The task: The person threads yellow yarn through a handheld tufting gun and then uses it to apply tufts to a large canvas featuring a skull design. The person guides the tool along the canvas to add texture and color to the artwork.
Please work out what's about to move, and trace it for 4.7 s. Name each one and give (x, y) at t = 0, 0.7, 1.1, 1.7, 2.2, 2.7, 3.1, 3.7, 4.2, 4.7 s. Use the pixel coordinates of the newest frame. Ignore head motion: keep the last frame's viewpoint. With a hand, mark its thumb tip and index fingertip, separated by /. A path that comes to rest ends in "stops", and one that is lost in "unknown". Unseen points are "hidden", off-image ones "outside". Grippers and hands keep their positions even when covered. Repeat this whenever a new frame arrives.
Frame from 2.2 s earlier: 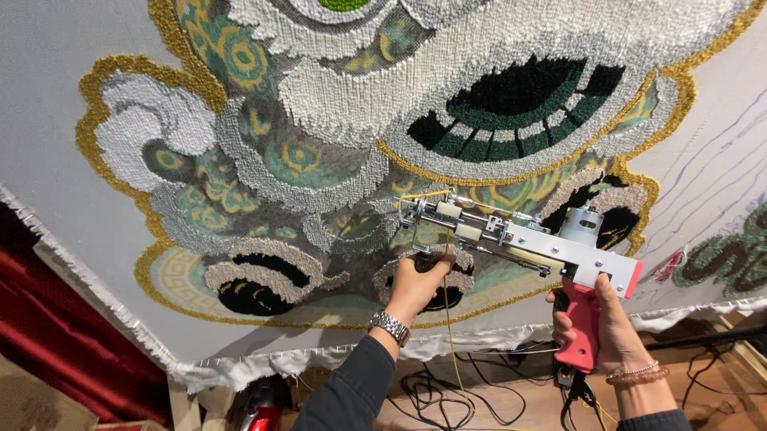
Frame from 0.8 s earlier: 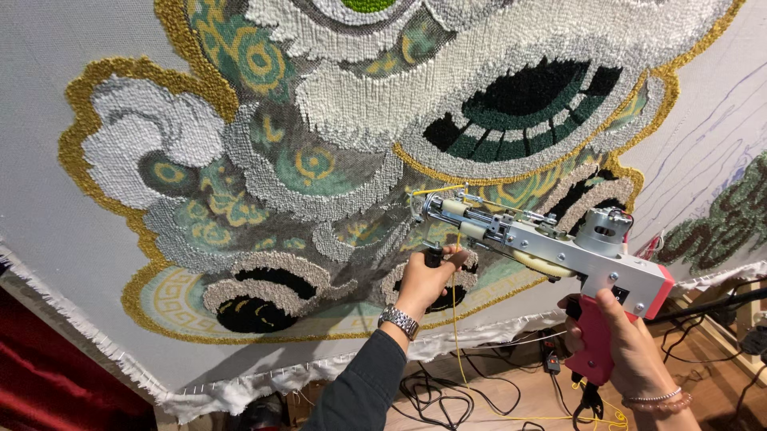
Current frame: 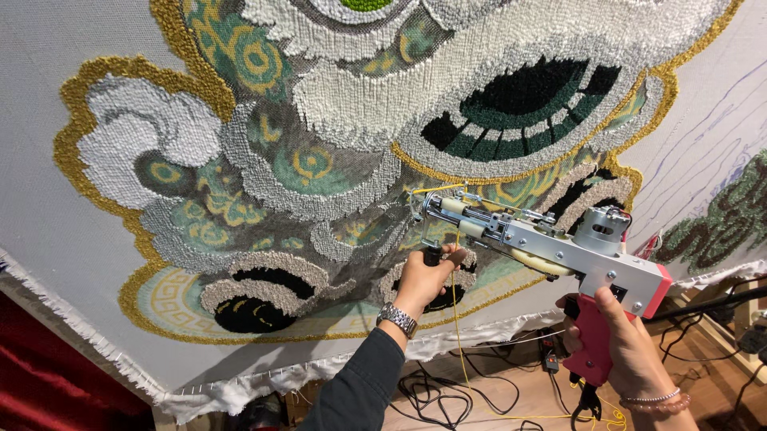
tufting gun with pink handle: (566, 253) (564, 250) (556, 242) (540, 233) (508, 241) (503, 236) (506, 234) (515, 233) (520, 233) (582, 249)
yellow yarn strand: (455, 309) (454, 309) (449, 304) (445, 296) (444, 287) (448, 281) (447, 281) (465, 289) (478, 290) (483, 303)
left hand: (463, 253)/(456, 257) (461, 253)/(452, 259) (458, 247)/(451, 251) (452, 234)/(442, 237) (443, 227)/(439, 235) (437, 212)/(433, 231) (435, 210)/(432, 219) (436, 207)/(432, 224) (442, 214)/(439, 215) (482, 247)/(482, 246)
right hand: (604, 288)/(569, 304) (603, 286)/(573, 299) (594, 276)/(562, 294) (558, 267)/(540, 280) (505, 287)/(523, 275) (497, 280)/(512, 269) (501, 275)/(514, 287) (506, 270)/(515, 293) (516, 271)/(518, 290) (618, 297)/(576, 286)

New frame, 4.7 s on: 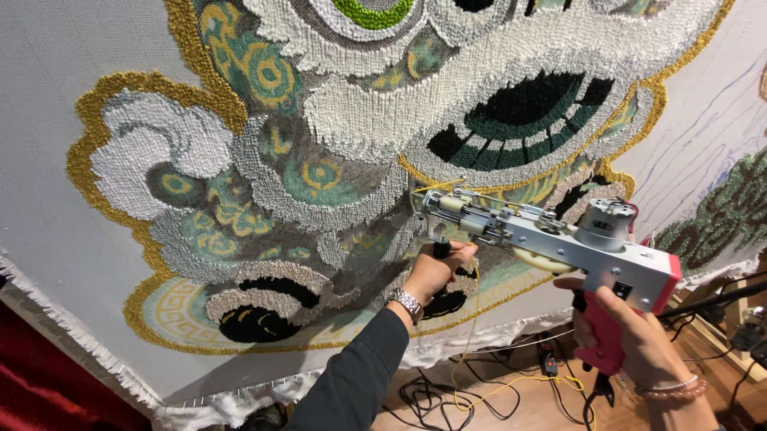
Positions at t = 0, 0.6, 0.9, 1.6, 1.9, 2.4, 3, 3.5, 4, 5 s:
tufting gun with pink handle: (566, 248) (577, 257) (563, 258) (549, 255) (543, 252) (505, 237) (506, 235) (512, 235) (522, 237) (555, 254)
yellow yarn strand: (476, 305) (462, 308) (455, 311) (443, 314) (442, 311) (423, 292) (409, 289) (449, 287) (449, 292) (456, 308)
left hand: (472, 252)/(472, 252) (477, 259)/(478, 260) (468, 265)/(465, 271) (462, 264)/(457, 267) (458, 256)/(455, 256) (437, 230)/(439, 232) (436, 224)/(433, 228) (439, 220)/(438, 218) (446, 233)/(440, 220) (464, 256)/(467, 262)
right hand: (601, 290)/(562, 283) (616, 295)/(573, 293) (597, 295)/(563, 295) (582, 290)/(545, 292) (571, 285)/(535, 287) (512, 273)/(505, 269) (508, 269)/(512, 287) (512, 267)/(514, 283) (539, 271)/(521, 278) (588, 290)/(553, 301)

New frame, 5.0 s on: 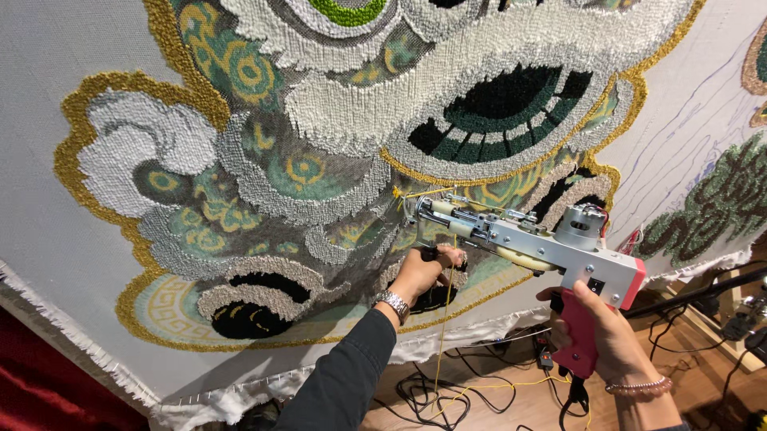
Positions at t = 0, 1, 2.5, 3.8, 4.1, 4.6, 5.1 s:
tufting gun with pink handle: (546, 250) (545, 249) (495, 241) (497, 238) (499, 236) (510, 233) (571, 244)
yellow yarn strand: (447, 305) (444, 307) (411, 296) (417, 298) (420, 293) (422, 292) (449, 303)
left hand: (455, 253)/(459, 259) (452, 261)/(456, 261) (424, 241)/(421, 249) (423, 229)/(416, 244) (424, 227)/(423, 231) (436, 229)/(429, 219) (467, 246)/(469, 248)
right hand: (578, 286)/(544, 298) (577, 286)/(544, 297) (497, 273)/(486, 285) (498, 268)/(489, 290) (501, 267)/(488, 286) (526, 266)/(500, 276) (608, 279)/(558, 290)

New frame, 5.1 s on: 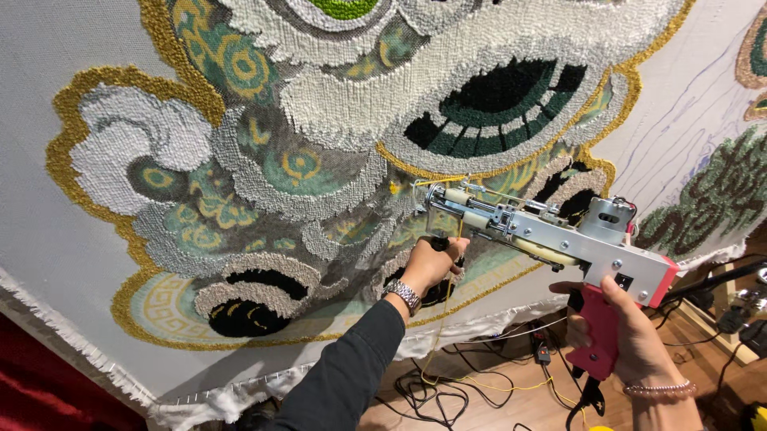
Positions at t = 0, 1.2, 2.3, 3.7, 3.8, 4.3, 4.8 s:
tufting gun with pink handle: (568, 243) (539, 244) (496, 231) (499, 233) (500, 233) (505, 234) (545, 234)
yellow yarn strand: (446, 302) (436, 302) (416, 288) (423, 288) (437, 288) (453, 290) (455, 299)
left hand: (464, 244)/(465, 246) (452, 244)/(448, 252) (430, 227)/(429, 235) (428, 221)/(424, 214) (428, 221)/(426, 214) (432, 225)/(428, 214) (455, 244)/(453, 240)
right hand: (604, 279)/(554, 289) (570, 276)/(528, 290) (498, 270)/(506, 285) (499, 266)/(499, 281) (500, 266)/(498, 279) (510, 269)/(496, 276) (578, 271)/(542, 278)

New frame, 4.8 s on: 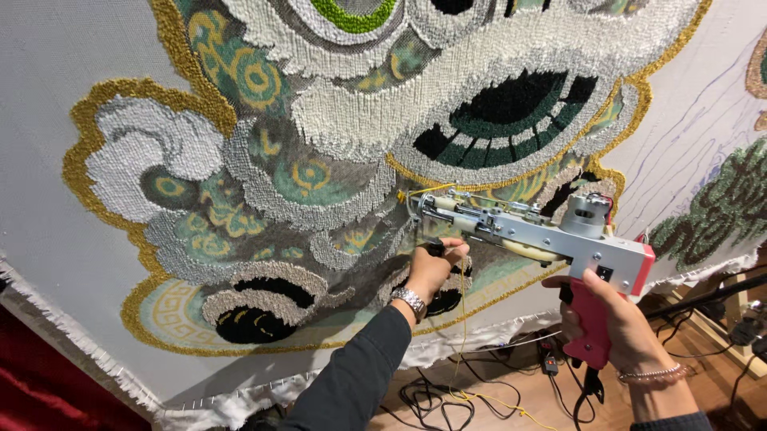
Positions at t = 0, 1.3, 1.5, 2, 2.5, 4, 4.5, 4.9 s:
tufting gun with pink handle: (554, 239) (558, 246) (557, 248) (559, 246) (557, 246) (504, 234) (505, 233) (516, 230)
yellow yarn strand: (464, 303) (451, 306) (450, 307) (453, 308) (451, 308) (430, 289) (426, 287) (425, 285)
left hand: (464, 249)/(462, 245) (469, 255)/(467, 263) (470, 254)/(466, 263) (470, 256)/(465, 266) (473, 255)/(468, 259) (436, 225)/(437, 227) (435, 223)/(435, 222) (440, 221)/(441, 218)
right hand: (587, 275)/(551, 283) (595, 280)/(552, 292) (593, 279)/(550, 291) (596, 279)/(553, 292) (594, 279)/(551, 291) (504, 269)/(512, 286) (507, 267)/(507, 281) (523, 262)/(509, 272)

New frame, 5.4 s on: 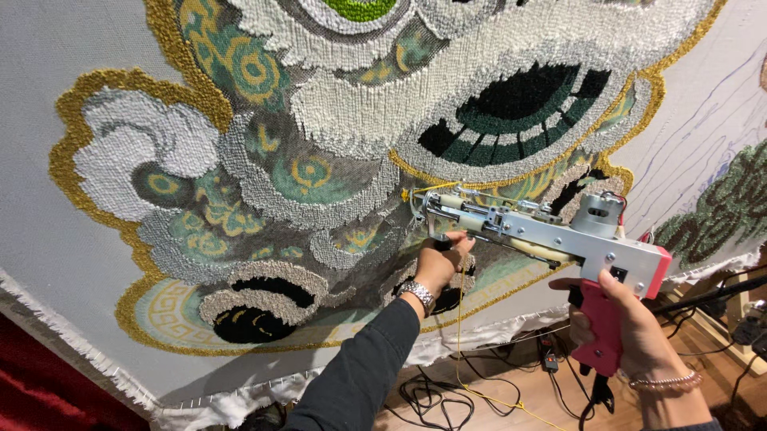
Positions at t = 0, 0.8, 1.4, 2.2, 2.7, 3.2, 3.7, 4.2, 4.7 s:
tufting gun with pink handle: (564, 239) (567, 249) (563, 248) (543, 237) (519, 237) (514, 236) (518, 236) stops
yellow yarn strand: (460, 302) (463, 310) (456, 311) (450, 306) (432, 303) (428, 302) (433, 302) (435, 301) (447, 300)
left hand: (473, 242)/(469, 238) (475, 255)/(472, 258) (470, 262)/(463, 266) (452, 253)/(454, 255) (437, 239)/(433, 249) (429, 242)/(427, 250) (433, 244)/(425, 251) (429, 238)/(420, 252) (438, 238)/(433, 247)
right hand: (603, 274)/(555, 282) (610, 284)/(559, 296) (606, 280)/(556, 295) (574, 266)/(533, 282) (527, 272)/(510, 278) (518, 271)/(503, 282) (524, 268)/(507, 286) (524, 267)/(509, 292) (535, 267)/(509, 287)

